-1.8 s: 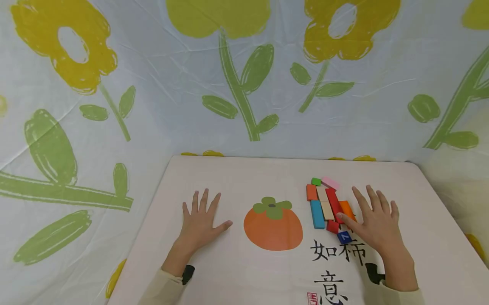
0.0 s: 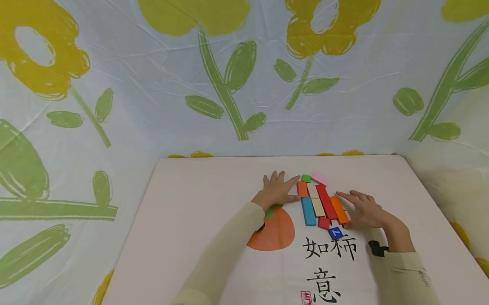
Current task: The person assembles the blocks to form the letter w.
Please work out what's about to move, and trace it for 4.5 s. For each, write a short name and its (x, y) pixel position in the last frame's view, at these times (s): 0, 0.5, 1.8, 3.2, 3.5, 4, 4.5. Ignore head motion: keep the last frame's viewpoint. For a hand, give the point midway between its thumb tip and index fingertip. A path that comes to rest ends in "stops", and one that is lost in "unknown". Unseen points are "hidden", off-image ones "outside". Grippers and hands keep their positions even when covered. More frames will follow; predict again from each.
short coral-orange block: (303, 189) (302, 189) (251, 184) (193, 189) stops
long orange block: (339, 209) (340, 209) (314, 201) (243, 200) (231, 200) (210, 197) (200, 203)
left hand: (301, 187) (303, 189) (251, 185) (192, 190) unknown
right hand: (342, 211) (342, 213) (318, 202) (248, 202) (236, 201) (214, 198) (204, 204)

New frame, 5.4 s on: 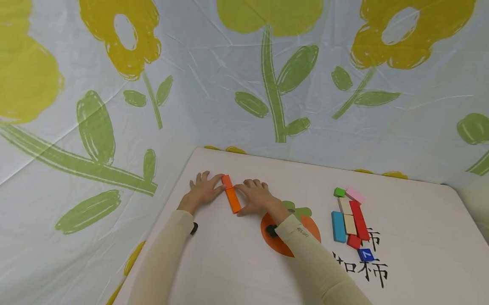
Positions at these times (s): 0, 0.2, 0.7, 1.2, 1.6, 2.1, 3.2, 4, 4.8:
right hand: (236, 201) (237, 201) (237, 202) (242, 200) (257, 199) (284, 203) (348, 199) (344, 191) (342, 193)

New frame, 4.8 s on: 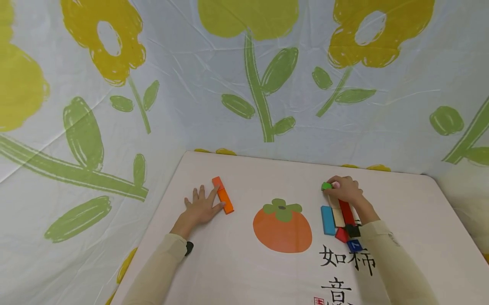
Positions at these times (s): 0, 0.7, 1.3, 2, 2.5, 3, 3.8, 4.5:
small green square block: (326, 186) (303, 189) (267, 199) (242, 208) (238, 212) stops
right hand: (329, 188) (306, 192) (268, 201) (241, 211) (238, 216) stops

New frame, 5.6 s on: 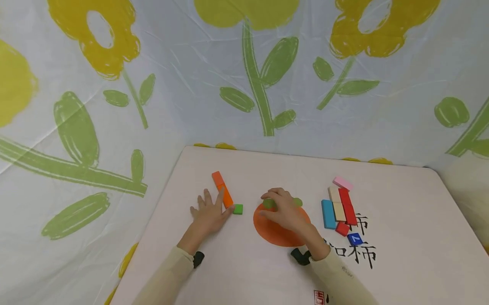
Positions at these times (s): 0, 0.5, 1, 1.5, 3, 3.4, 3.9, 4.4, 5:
red rectangular block: (350, 215) (350, 215) (350, 215) (350, 215) (350, 215) (350, 215) (351, 216) (353, 215) (328, 199)
right hand: (262, 207) (295, 207) (323, 208) (340, 204) (354, 216) (355, 218) (354, 220) (356, 218) (334, 201)

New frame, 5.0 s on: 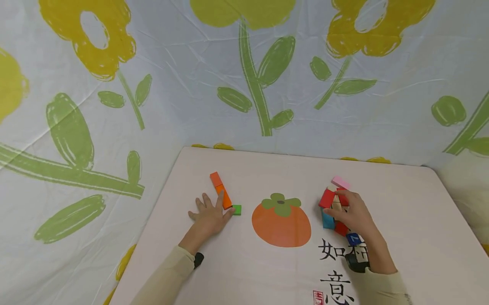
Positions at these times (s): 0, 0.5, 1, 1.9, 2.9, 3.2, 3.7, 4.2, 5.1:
red rectangular block: (326, 199) (283, 187) (257, 191) (248, 199) stops
right hand: (332, 201) (288, 191) (261, 194) (251, 203) (252, 203) (253, 203) (277, 200) (320, 200) (349, 197)

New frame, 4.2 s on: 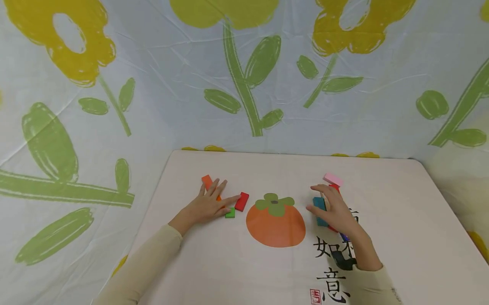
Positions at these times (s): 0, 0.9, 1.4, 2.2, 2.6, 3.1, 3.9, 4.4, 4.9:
red rectangular block: (335, 187) (335, 187) (335, 194) (337, 196) (335, 192) (308, 185) (262, 180) (249, 184) (248, 186)
right hand: (312, 199) (341, 194) (338, 195) (341, 197) (338, 194) (312, 187) (266, 183) (252, 186) (250, 188)

